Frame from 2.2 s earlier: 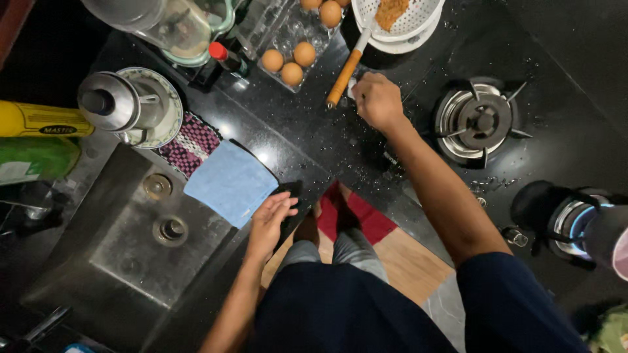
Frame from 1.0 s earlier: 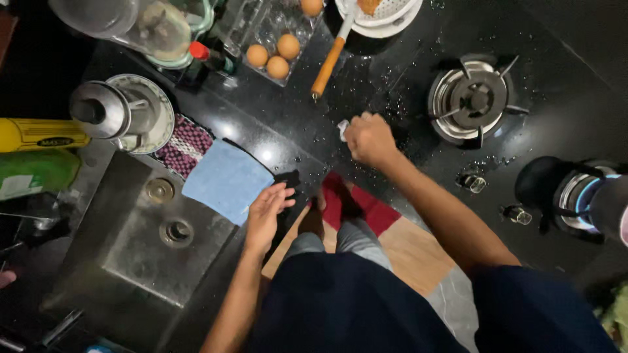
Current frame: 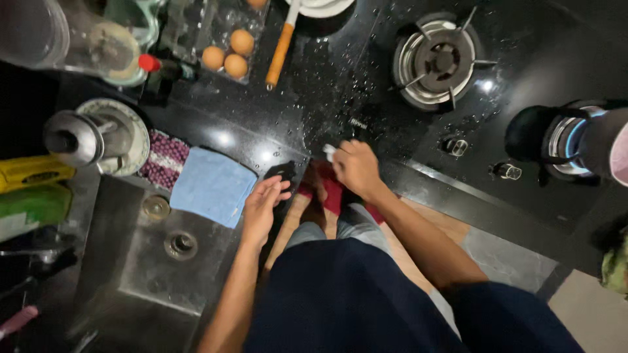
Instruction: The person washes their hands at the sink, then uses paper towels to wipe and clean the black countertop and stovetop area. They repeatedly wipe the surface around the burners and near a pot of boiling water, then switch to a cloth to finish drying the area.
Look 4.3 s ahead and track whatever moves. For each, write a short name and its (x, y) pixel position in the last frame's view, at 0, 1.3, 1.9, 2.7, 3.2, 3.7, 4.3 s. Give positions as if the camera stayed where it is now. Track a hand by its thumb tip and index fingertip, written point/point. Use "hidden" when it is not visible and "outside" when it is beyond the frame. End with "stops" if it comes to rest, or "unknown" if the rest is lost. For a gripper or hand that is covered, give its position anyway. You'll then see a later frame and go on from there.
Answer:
crumpled white paper towel: (330, 152) (368, 140) (357, 121) (486, 140) (464, 178) (424, 163) (430, 170)
left hand: (275, 186)/(280, 179) (299, 185)/(303, 179) (293, 181)/(297, 176) (361, 178)/(361, 171) (442, 176)/(437, 168) (408, 159)/(397, 149) (405, 169)/(387, 159)
right hand: (336, 161)/(338, 160) (368, 145)/(370, 144) (362, 126)/(361, 119) (486, 139)/(488, 136) (461, 180)/(453, 173) outside outside

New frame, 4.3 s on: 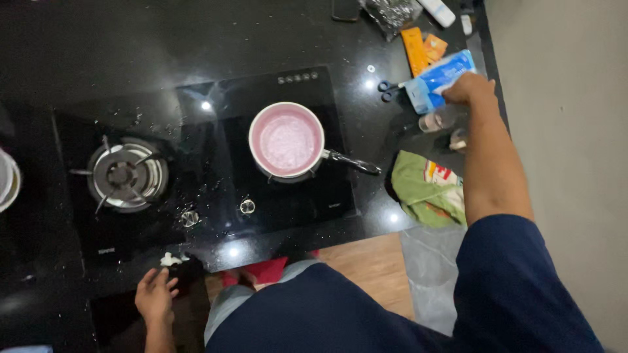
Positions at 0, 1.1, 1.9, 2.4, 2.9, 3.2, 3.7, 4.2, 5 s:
crumpled white paper towel: (172, 260) (172, 260) (172, 260) (172, 260) (171, 267) (164, 272) (129, 292) (132, 288) (136, 286)
crumpled white paper towel: (444, 88) (472, 63) (181, 253) (216, 160) (208, 198) (193, 243) (189, 199) (193, 252) (221, 176)
blue tissue pack: (439, 81) (436, 93) (413, 107) stops
left hand: (165, 271)/(154, 270) (159, 254)/(152, 250) (184, 260)/(192, 252) (170, 287)/(160, 272) (166, 270)/(160, 263) (157, 277)/(150, 273) (121, 297)/(112, 294) (124, 293)/(116, 292) (127, 291)/(121, 289)
right hand: (447, 95)/(459, 86) (500, 48)/(501, 50) (188, 272)/(175, 254) (219, 161)/(219, 156) (207, 204)/(208, 199) (192, 255)/(191, 250) (191, 201)/(192, 198) (200, 258)/(198, 256) (227, 180)/(224, 178)

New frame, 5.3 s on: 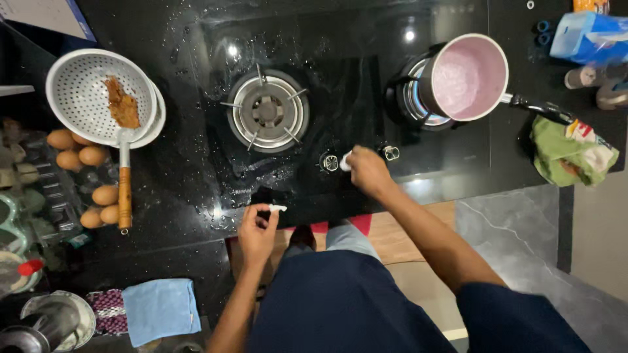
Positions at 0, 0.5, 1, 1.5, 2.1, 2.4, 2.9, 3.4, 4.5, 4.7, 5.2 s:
crumpled white paper towel: (278, 208) (271, 193) (262, 187) (242, 191) (219, 199) (207, 202) (206, 219) (192, 264) (199, 267) (204, 272) (217, 270)
crumpled white paper towel: (345, 162) (329, 131) (324, 101) (288, 54) (235, 29) (223, 97) (185, 79) (169, 156) (348, 229) (347, 232) (233, 254)
left hand: (275, 209)/(268, 207) (271, 201)/(264, 199) (265, 195)/(257, 195) (249, 199)/(242, 199) (232, 207)/(224, 207) (225, 208)/(219, 209) (223, 220)/(217, 220) (206, 257)/(205, 255) (208, 264)/(203, 259) (211, 266)/(205, 262) (224, 265)/(219, 262)
right hand: (355, 158)/(350, 153) (339, 126)/(336, 122) (331, 100)/(327, 95) (294, 48)/(291, 42) (234, 33)/(231, 24) (221, 78)/(217, 76) (189, 76)/(188, 73) (176, 160)/(169, 160) (349, 234)/(351, 228) (347, 235)/(349, 230) (242, 256)/(240, 252)

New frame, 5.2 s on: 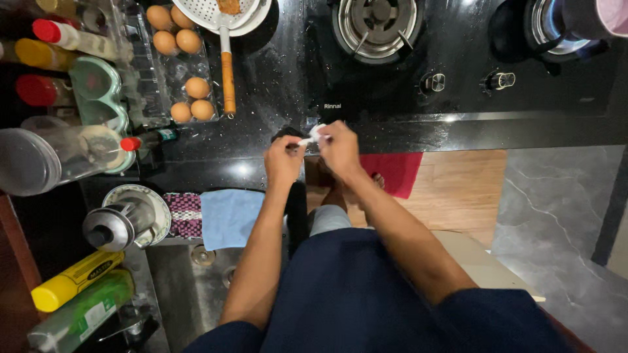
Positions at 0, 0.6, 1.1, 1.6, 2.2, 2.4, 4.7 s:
crumpled white paper towel: (303, 142) (301, 141) (300, 142) (307, 134) (310, 125) (302, 121) (250, 120)
crumpled white paper towel: (317, 132) (338, 110) (308, 99) (335, 111) (311, 123) (303, 121) (250, 120)
left hand: (302, 146)/(297, 142) (300, 144)/(295, 140) (297, 144)/(292, 141) (305, 137)/(300, 136) (302, 126)/(304, 123) (294, 119)/(300, 116) (479, 81)/(464, 72)
right hand: (326, 136)/(325, 131) (350, 112)/(351, 107) (317, 103)/(313, 100) (343, 118)/(339, 112) (311, 127)/(310, 116) (306, 129)/(308, 113) outside

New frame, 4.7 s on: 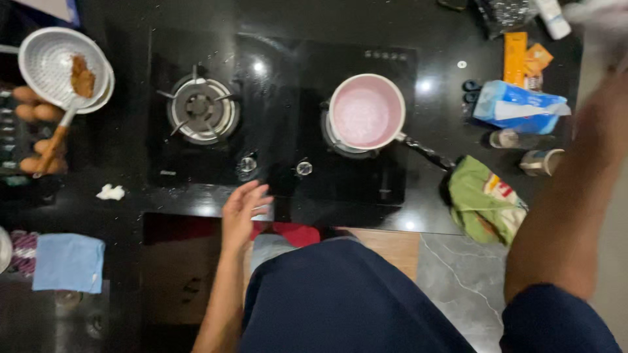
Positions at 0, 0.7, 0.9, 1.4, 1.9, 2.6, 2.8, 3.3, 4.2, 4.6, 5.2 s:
crumpled white paper towel: (597, 14) (245, 122) (268, 80) (243, 72) (217, 63) (163, 96) (132, 49) (130, 141) (142, 184) (172, 182) (185, 164)
left hand: (255, 192)/(256, 182) (179, 191)/(186, 173) (141, 192)/(149, 177) (128, 196)/(139, 187) (118, 191)/(130, 182) (104, 200)/(115, 191) (104, 201)/(116, 192) (106, 213)/(116, 204) (113, 229)/(123, 219) (127, 240)/(136, 231) (146, 247)/(154, 238)
right hand: (595, 55)/(604, 40) (253, 128)/(254, 118) (271, 86)/(274, 82) (238, 60)/(248, 63) (219, 67)/(222, 59) (171, 84)/(169, 83) (141, 47)/(141, 47) (145, 139)/(142, 139) (151, 180)/(145, 175) (178, 195)/(178, 193) (187, 187)/(193, 183)

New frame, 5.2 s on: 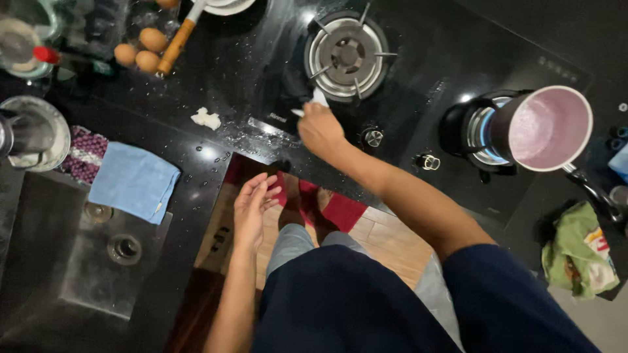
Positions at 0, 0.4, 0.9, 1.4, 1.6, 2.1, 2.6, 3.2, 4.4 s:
crumpled white paper towel: (314, 102) (383, 103) (397, 142) (318, 149) (344, 157) (281, 150) (295, 156) (251, 129) (301, 159)
left hand: (263, 184)/(267, 175) (288, 186)/(292, 178) (318, 180)/(320, 171) (298, 181)/(302, 172) (255, 166)/(261, 159) (201, 159)/(207, 152) (182, 141)/(187, 135) (179, 143)/(184, 138) (199, 138)/(192, 124)
right hand: (308, 129)/(312, 126) (390, 112)/(390, 112) (406, 153)/(400, 145) (320, 156)/(319, 151) (350, 164)/(349, 160) (287, 161)/(288, 157) (294, 165)/(297, 165) (252, 138)/(255, 139) (298, 167)/(302, 167)

